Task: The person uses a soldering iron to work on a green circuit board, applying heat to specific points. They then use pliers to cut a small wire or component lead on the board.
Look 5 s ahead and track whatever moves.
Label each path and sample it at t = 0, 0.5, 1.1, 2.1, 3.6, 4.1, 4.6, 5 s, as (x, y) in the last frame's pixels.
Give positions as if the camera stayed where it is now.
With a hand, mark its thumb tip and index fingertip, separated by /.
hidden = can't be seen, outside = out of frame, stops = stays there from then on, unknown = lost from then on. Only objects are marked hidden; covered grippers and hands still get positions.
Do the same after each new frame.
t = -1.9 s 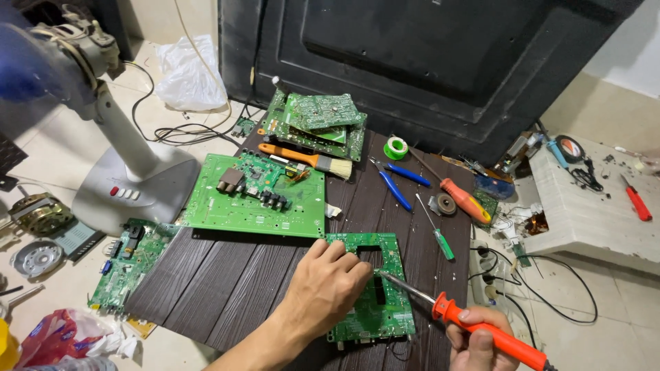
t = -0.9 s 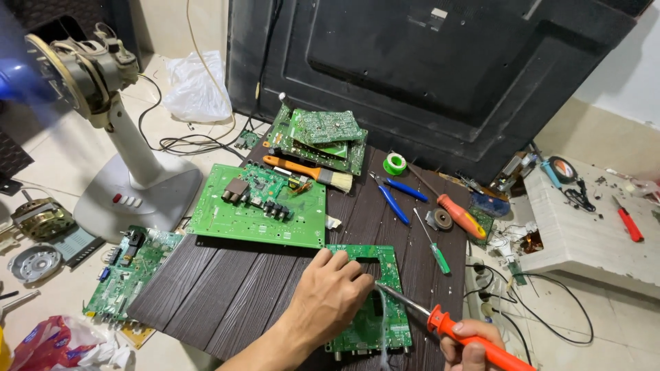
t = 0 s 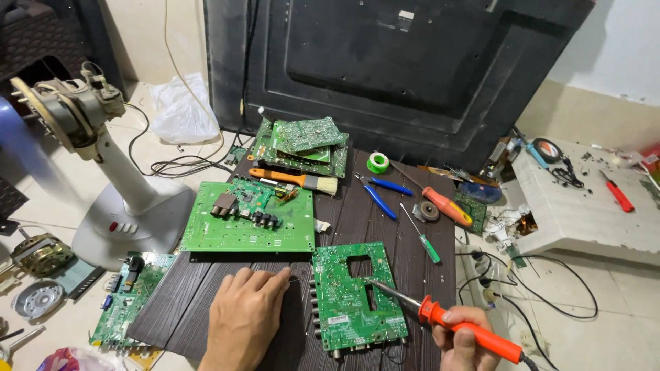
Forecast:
left hand: (289, 283)/(288, 267) (366, 288)/(351, 286) (362, 278)/(348, 288) (358, 278)/(354, 269) stops

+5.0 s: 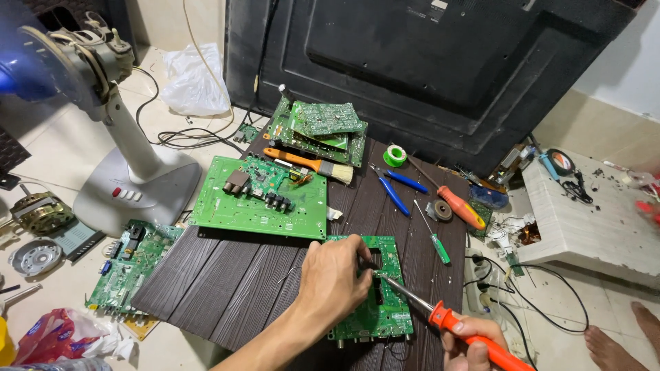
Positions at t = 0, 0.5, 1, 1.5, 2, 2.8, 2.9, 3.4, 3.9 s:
right hand: (476, 339)/(461, 331) (479, 339)/(462, 331) (488, 344)/(468, 334) (498, 349)/(473, 339) (483, 348)/(462, 336) (475, 343)/(455, 334) stops

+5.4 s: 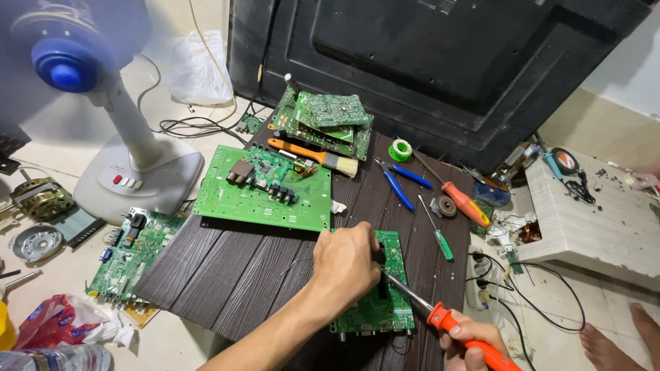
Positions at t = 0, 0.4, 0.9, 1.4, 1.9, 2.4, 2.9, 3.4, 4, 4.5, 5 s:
orange-handled soldering iron: (452, 325) (452, 324) (467, 326) (465, 324) (536, 344) outside (458, 317) (435, 316) (437, 324) hidden hidden
left hand: (368, 269)/(371, 250) (367, 268)/(370, 251) (367, 265)/(368, 245) (377, 257)/(373, 246) (294, 288)/(284, 299) (307, 292)/(302, 297) (330, 304)/(319, 302) (343, 308)/(322, 282) (350, 307)/(333, 287) (363, 336)/(332, 267) (338, 303)/(310, 252)
right hand: (477, 344)/(456, 333) (475, 343)/(456, 333) (497, 346)/(475, 336) (487, 344)/(475, 336) outside/(558, 350) outside (471, 332)/(465, 332) (437, 335)/(439, 331) (444, 320)/(447, 325) outside (410, 364)/(408, 337)

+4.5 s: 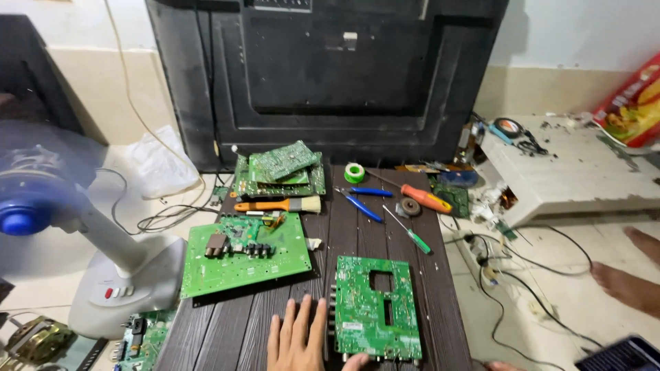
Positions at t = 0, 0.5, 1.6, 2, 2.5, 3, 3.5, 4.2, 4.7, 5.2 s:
left hand: (372, 354)/(323, 300) (335, 332)/(297, 294) (296, 307)/(296, 304) (303, 308)/(300, 307) (341, 332)/(330, 325) (341, 325)/(331, 307) (284, 216)/(277, 214) (287, 219)/(276, 209) (288, 218)/(283, 217) (280, 212)/(275, 221)
right hand: outside/(622, 231) (434, 365)/(423, 340) outside (543, 317)/(531, 329) (491, 356)/(493, 340) (413, 320)/(415, 300) (432, 285)/(424, 269) (336, 224)/(339, 225) (334, 230)/(332, 229) (333, 237)/(331, 235)

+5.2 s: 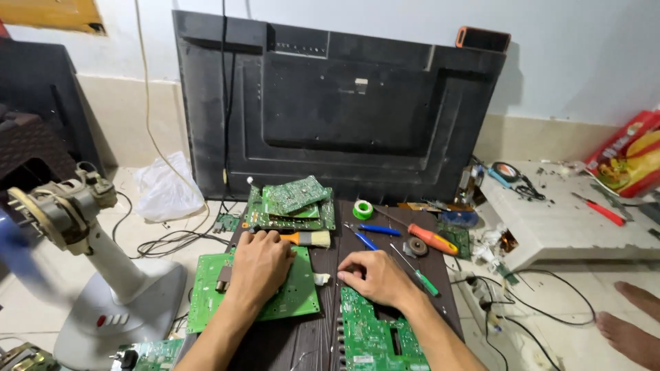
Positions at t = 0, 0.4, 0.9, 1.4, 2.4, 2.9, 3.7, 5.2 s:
small coil of thin copper wire: hidden hidden (342, 258) (340, 252) (339, 241) (340, 241) (357, 276) (343, 244)
left hand: (289, 249)/(283, 258) (311, 260)/(309, 250) (344, 260)/(336, 261) (338, 257)/(332, 258) (336, 250)/(335, 253) (335, 248)/(334, 259) (353, 279)/(336, 287) (336, 249)/(329, 262)
right hand: (341, 278)/(339, 276) (340, 275)/(339, 271) (351, 261)/(345, 255) (344, 259)/(345, 254) (359, 248)/(360, 249) (367, 241)/(372, 244) (381, 234)/(386, 238) (408, 224)/(409, 229)

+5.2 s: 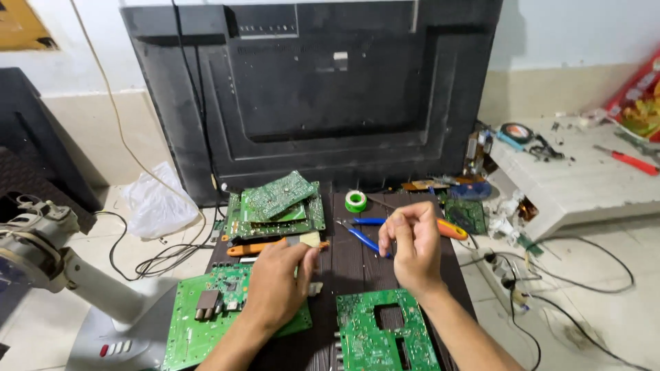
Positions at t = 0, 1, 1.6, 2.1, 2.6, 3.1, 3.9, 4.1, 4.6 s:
blue-handled cutting pliers: (364, 230) (364, 230) (364, 230) (358, 230) (360, 238) (351, 254) (360, 247) (367, 237) (391, 229)
small coil of thin copper wire: (323, 245) (287, 230) (302, 240) (314, 248) (303, 237) (315, 249) hidden hidden hidden
left hand: (316, 252)/(312, 266) (279, 230)/(298, 240) (310, 254)/(296, 280) (315, 258)/(320, 248) (303, 249)/(298, 236) (315, 262)/(322, 234) (305, 259)/(312, 227) (284, 259)/(297, 230) (310, 269)/(322, 261)
right hand: (395, 212)/(398, 218) (380, 222)/(383, 220) (365, 226)/(363, 215) (354, 250)/(367, 213) (367, 258)/(355, 229) (353, 267)/(345, 244) (354, 258)/(351, 242) (365, 247)/(367, 225) (331, 263)/(319, 246)

